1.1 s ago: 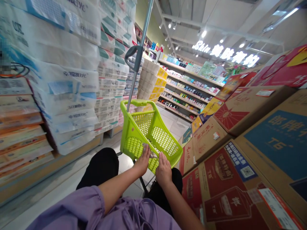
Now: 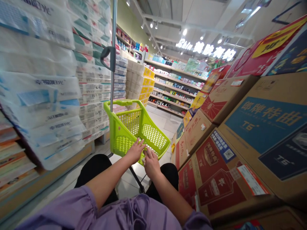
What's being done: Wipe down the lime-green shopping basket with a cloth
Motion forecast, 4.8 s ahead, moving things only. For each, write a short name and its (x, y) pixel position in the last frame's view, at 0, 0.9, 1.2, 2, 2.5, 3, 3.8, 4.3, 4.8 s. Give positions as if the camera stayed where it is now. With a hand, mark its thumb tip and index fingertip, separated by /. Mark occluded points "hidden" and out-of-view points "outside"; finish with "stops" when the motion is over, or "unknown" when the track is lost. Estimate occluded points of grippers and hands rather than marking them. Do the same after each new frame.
lime-green shopping basket cart: (136, 131) (138, 131) (139, 132) (130, 152) (136, 147) (134, 142) (134, 136) (135, 137) (134, 138)
white floral-patterned cloth: (145, 151) (143, 156) (151, 155) (150, 152) (155, 133) (152, 136) (143, 116) stops
left hand: (139, 152)/(147, 146) (129, 142)/(136, 140) (130, 140)/(134, 141) (116, 133)/(114, 126) (125, 137)/(123, 130) (131, 123)/(129, 116) (133, 118)/(133, 115) (133, 120)/(132, 114) (133, 121)/(133, 115)
right hand: (146, 159)/(145, 149) (145, 158)/(144, 153) (152, 155)/(150, 157) (151, 150)/(153, 143) (155, 133)/(157, 128) (153, 137)/(155, 131) (142, 116)/(144, 113) (141, 117)/(141, 114) (141, 119)/(141, 115)

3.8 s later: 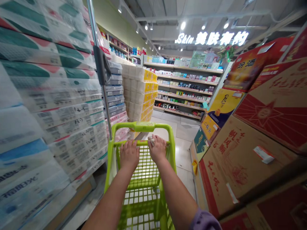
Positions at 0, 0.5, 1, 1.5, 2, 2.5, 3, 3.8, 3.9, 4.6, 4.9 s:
white floral-patterned cloth: (152, 141) (150, 139) (152, 140) (161, 137) (165, 136) (167, 137) (172, 137) (175, 134) (175, 134) (173, 135) (169, 138)
right hand: (150, 140)/(152, 135) (148, 144)/(149, 137) (149, 146)/(148, 138) (163, 143)/(159, 136) (167, 142)/(165, 135) (168, 142)/(165, 138) (173, 142)/(174, 133) (168, 143)/(168, 137) (168, 143)/(166, 139) (167, 142)/(163, 138) (168, 143)/(170, 134)

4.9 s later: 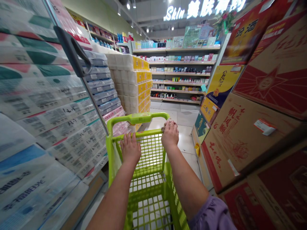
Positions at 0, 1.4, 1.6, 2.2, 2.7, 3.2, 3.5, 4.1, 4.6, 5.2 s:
white floral-patterned cloth: (166, 127) (159, 129) (159, 130) (153, 131) (151, 130) (142, 133) (143, 133) (144, 138) (143, 138) (142, 142)
right hand: (167, 132)/(168, 123) (159, 134)/(155, 129) (157, 135)/(152, 130) (150, 138)/(150, 129) (152, 134)/(149, 127) (147, 140)/(144, 129) (149, 135)/(147, 134) (153, 133)/(150, 126) (152, 134)/(149, 128) (156, 131)/(157, 128)

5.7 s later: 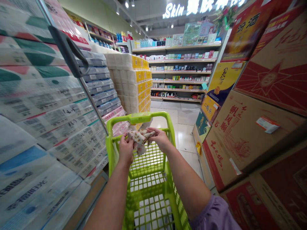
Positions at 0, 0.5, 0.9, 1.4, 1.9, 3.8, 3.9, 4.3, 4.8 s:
white floral-patterned cloth: (140, 139) (142, 137) (141, 148) (141, 142) (140, 141) (143, 144) (144, 146) (144, 149) (135, 135)
left hand: (134, 136)/(129, 132) (132, 140)/(132, 140) (139, 144)/(136, 136) (136, 142)/(133, 136) (136, 141)/(132, 141) (138, 136)/(132, 135) unknown
right hand: (149, 139)/(148, 130) (157, 133)/(158, 122) (150, 148)/(145, 145) (158, 133)/(157, 126) (160, 134)/(157, 124) (148, 137)/(149, 137) (148, 137)/(150, 138) (147, 138)/(149, 142) (148, 134)/(147, 129)

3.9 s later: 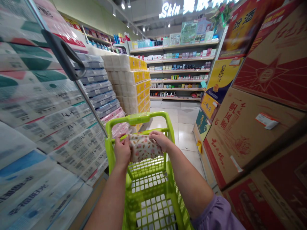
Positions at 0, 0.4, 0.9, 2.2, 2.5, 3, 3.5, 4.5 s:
white floral-patterned cloth: (143, 147) (144, 150) (134, 135) (112, 136) (118, 136) (119, 135) (123, 135) (117, 135)
right hand: (147, 137)/(149, 138) (146, 139)/(148, 142) (147, 134)/(146, 130) (148, 140)/(145, 131) (148, 140)/(145, 131) (151, 139)/(146, 132) (154, 141)/(150, 132) (143, 137)/(145, 132)

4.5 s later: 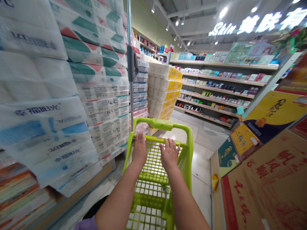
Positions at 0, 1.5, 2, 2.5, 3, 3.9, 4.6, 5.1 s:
white floral-patterned cloth: (141, 132) (132, 136) (133, 135) (142, 131) (146, 131) (147, 135) (147, 133) (149, 133)
left hand: (141, 147)/(143, 133) (137, 143)/(137, 134) (139, 141)/(138, 131) (146, 140)/(148, 133) (147, 142)/(152, 134) (148, 145)/(157, 137) (148, 140)/(148, 136) (150, 142)/(154, 140)
right hand: (162, 144)/(165, 140) (165, 148)/(166, 140) (163, 147)/(166, 140) (163, 148)/(166, 140) stops

